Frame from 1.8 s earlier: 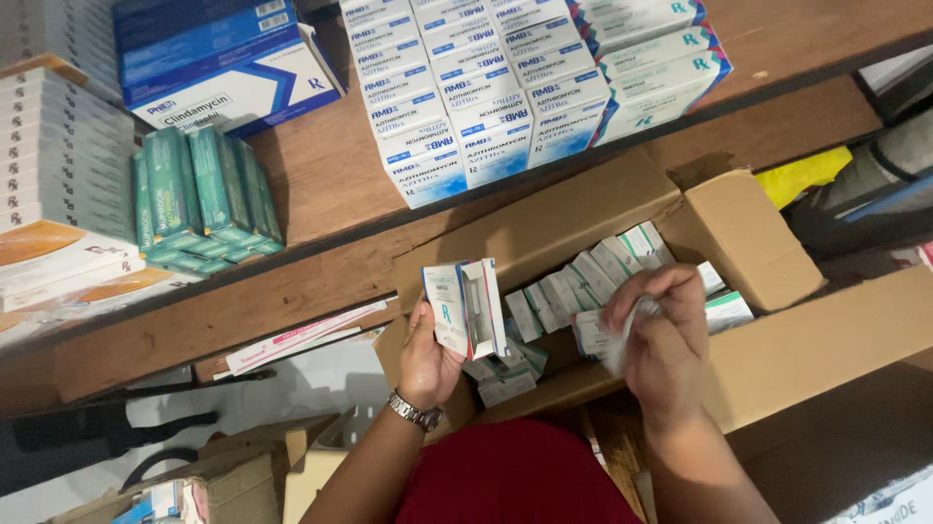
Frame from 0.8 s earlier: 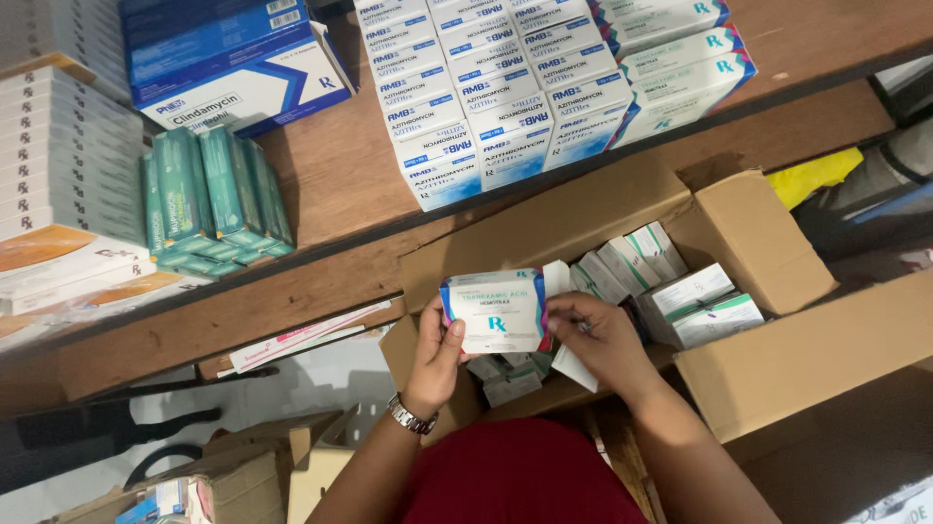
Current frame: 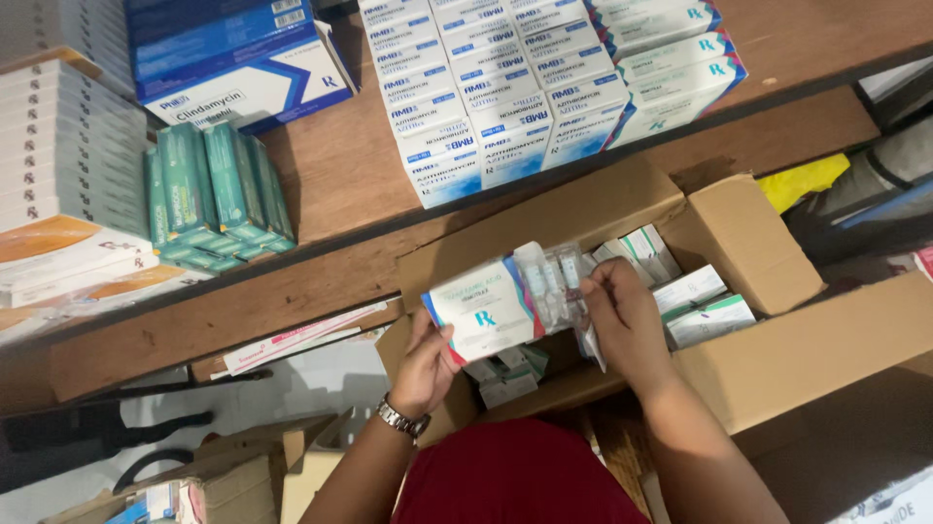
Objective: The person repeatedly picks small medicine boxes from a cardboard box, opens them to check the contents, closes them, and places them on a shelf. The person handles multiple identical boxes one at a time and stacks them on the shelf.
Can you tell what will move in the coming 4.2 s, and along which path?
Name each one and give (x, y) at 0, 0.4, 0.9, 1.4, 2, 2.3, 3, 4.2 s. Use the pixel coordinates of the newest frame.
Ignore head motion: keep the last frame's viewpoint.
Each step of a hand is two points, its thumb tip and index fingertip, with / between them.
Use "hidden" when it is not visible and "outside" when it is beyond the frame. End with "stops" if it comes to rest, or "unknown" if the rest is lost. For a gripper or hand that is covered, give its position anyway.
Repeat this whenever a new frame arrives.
folded white paper leaflet: (593, 344) (599, 308) (593, 296) (565, 292) (507, 323) (496, 328) (500, 319) (492, 319)
clear plastic ampoule tray: (560, 285) (542, 294) (550, 295) (552, 288) (537, 255) (540, 271) (530, 262) (540, 264)
left hand: (449, 326)/(450, 290) (465, 333)/(455, 294) (480, 338)/(465, 297) (482, 338)/(465, 298) (487, 334)/(465, 304) (486, 335)/(466, 303) (479, 333)/(457, 304) (479, 328)/(461, 302)
right hand: (586, 285)/(590, 291) (603, 289)/(594, 269) (604, 304)/(619, 256) (584, 280)/(586, 249) (528, 297)/(528, 283) (547, 281)/(545, 249) (531, 296)/(531, 269) (491, 350)/(484, 332)

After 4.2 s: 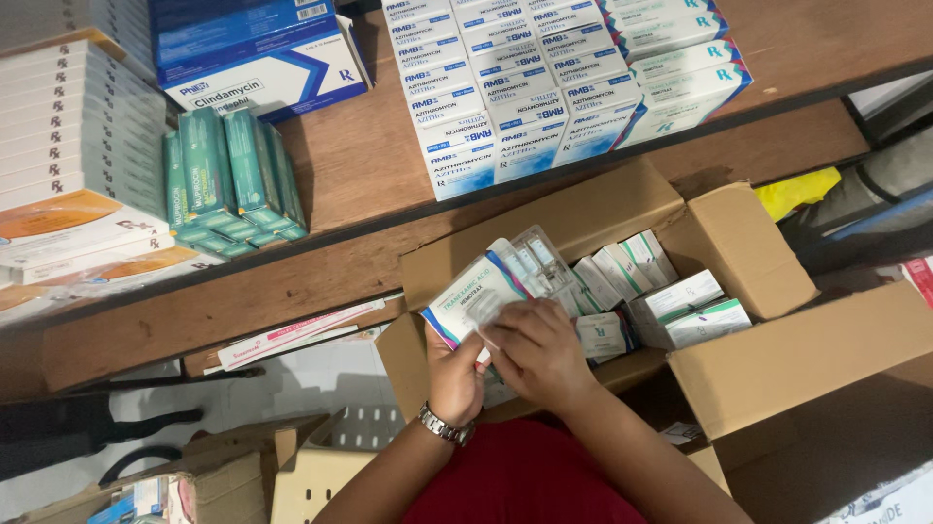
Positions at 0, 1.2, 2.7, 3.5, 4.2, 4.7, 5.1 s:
white tranexamic acid medicine box: (475, 303) (487, 308) (494, 305) (502, 306) (505, 309) (492, 310) (487, 307)
folded white paper leaflet: (493, 317) (532, 297) (571, 275) (576, 267) (571, 259) hidden hidden
clear plastic ampoule tray: (541, 265) (546, 259) (554, 268) (558, 262) (558, 255) hidden hidden
left hand: (479, 327)/(461, 300) (492, 333)/(473, 302) (487, 326)/(473, 296) (479, 332)/(471, 295) (496, 343)/(483, 296) (477, 329)/(497, 300) (464, 321)/(480, 298)
right hand: (492, 347)/(486, 328) (546, 288)/(554, 284) (573, 263)/(579, 244) (563, 262)/(574, 243) (555, 271)/(572, 221) (545, 287)/(538, 269) (544, 330)/(530, 287)

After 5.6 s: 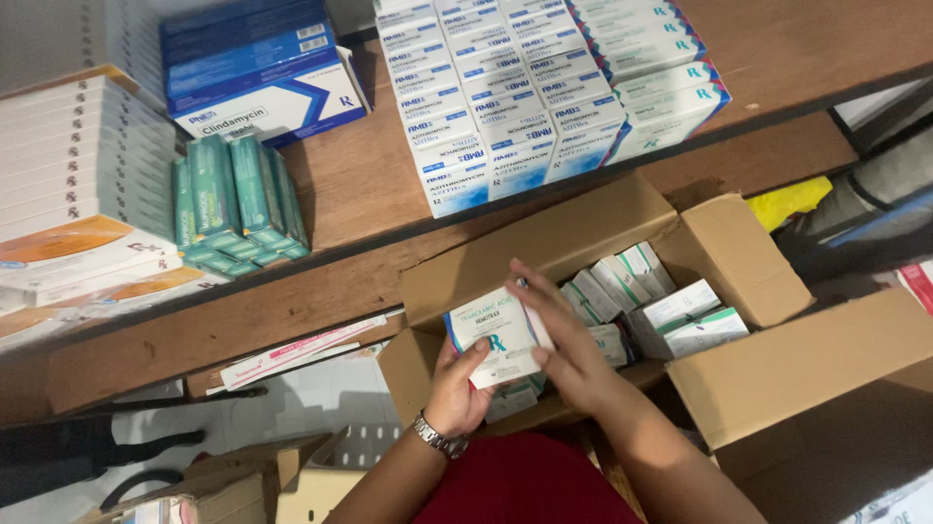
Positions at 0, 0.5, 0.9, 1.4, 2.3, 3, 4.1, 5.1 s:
white tranexamic acid medicine box: (494, 335) (492, 331) (488, 337) (509, 324) (609, 233) hidden hidden hidden
white tranexamic acid medicine box: (608, 345) (608, 345) (608, 345) (608, 345) (608, 345) (608, 345) (608, 345) (552, 311)
left hand: (483, 343)/(484, 311) (482, 344)/(468, 308) (484, 344)/(470, 308) (498, 338)/(477, 294) (516, 318)/(509, 278) (406, 336)/(400, 332) (483, 376)/(484, 357) (464, 391)/(441, 348)
right hand: (531, 344)/(514, 284) (542, 319)/(529, 267) (540, 339)/(527, 281) (567, 322)/(573, 241) (664, 233)/(694, 166) outside (752, 188)/(789, 164) (544, 315)/(534, 316)

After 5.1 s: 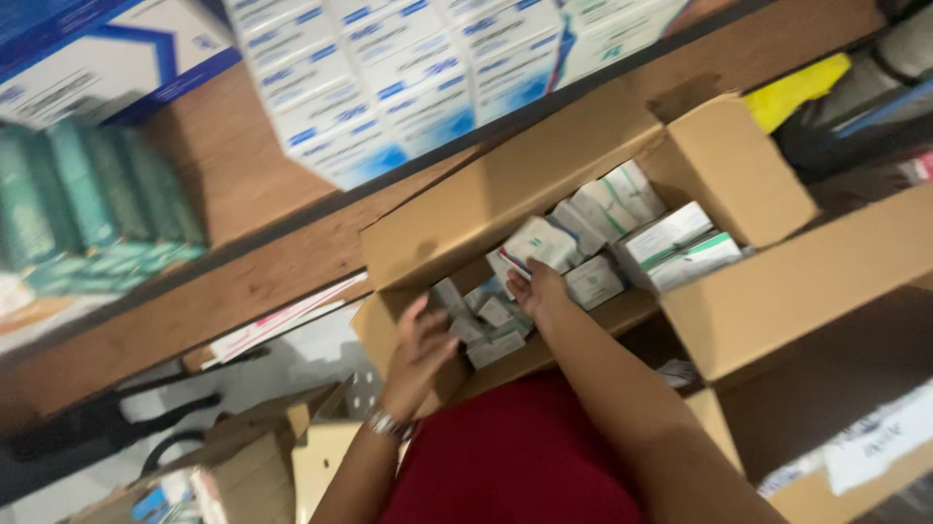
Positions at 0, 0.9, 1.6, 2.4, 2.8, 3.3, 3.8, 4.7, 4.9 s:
white tranexamic acid medicine box: (536, 246) (466, 283) (455, 280) (461, 255) (468, 252) (435, 243) (455, 254) (460, 289) (472, 286)
clear plastic ampoule tray: hidden hidden hidden hidden hidden (531, 226) (505, 250) (462, 288) (480, 288)
left hand: (450, 342)/(422, 301) (444, 280)/(423, 258) (425, 272)/(424, 257) (437, 273)/(414, 258) (444, 274)/(426, 240) (415, 262)/(409, 231) (432, 271)/(425, 235) (453, 268)/(486, 250) (450, 267)/(484, 251)
right hand: (529, 250)/(520, 250) (521, 313)/(521, 255) (520, 308)/(513, 288) (523, 264)/(514, 258) (530, 256)/(533, 252) (574, 225)/(581, 228) (520, 258)/(524, 245) (472, 349)/(483, 297) (491, 337)/(505, 292)

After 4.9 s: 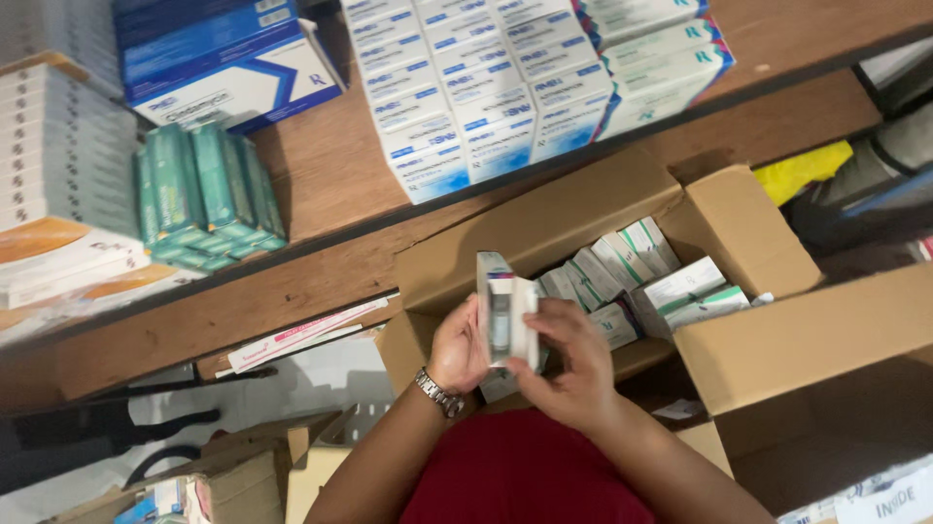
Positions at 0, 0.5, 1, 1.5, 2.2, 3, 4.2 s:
white tranexamic acid medicine box: (500, 310) (501, 310) (506, 295) (512, 291) (507, 290) (504, 283) (635, 244)
left hand: (474, 297)/(508, 286) (473, 296)/(506, 287) (467, 295)/(493, 274) (468, 303)/(475, 266) (463, 301)/(473, 269) (470, 298)/(477, 277) (522, 335)/(469, 300)
right hand: (513, 362)/(531, 318) (509, 354)/(531, 318) (544, 325)/(549, 286) (577, 303)/(585, 258) (571, 301)/(572, 253) (556, 283)/(557, 237) (571, 290)/(729, 164)

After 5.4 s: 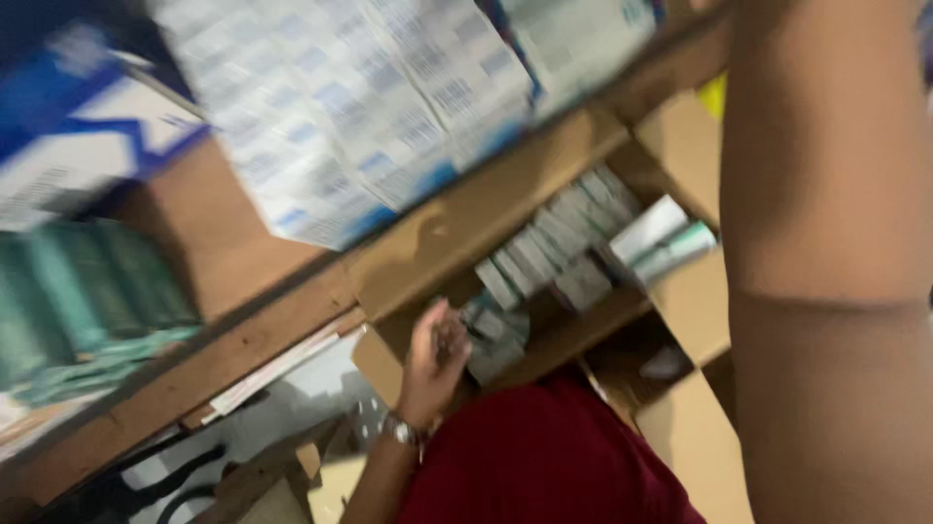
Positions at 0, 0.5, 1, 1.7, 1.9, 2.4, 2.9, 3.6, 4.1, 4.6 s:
white tranexamic acid medicine box: (582, 281) (582, 281) (581, 285) (543, 256) (509, 293) (538, 279) (523, 281) (457, 268) (451, 269) (470, 281)
white tranexamic acid medicine box: hidden hidden hidden hidden (456, 266) (454, 285) (439, 290) (470, 306) (466, 304) (462, 339)
left hand: (466, 349)/(447, 309) (491, 338)/(487, 312) (408, 403)/(403, 380) (439, 309)/(399, 265) (464, 303)/(426, 237) (433, 301)/(426, 271) (410, 305)/(402, 273) (438, 311)/(443, 284) (439, 312)/(438, 288) (430, 330)/(458, 296)

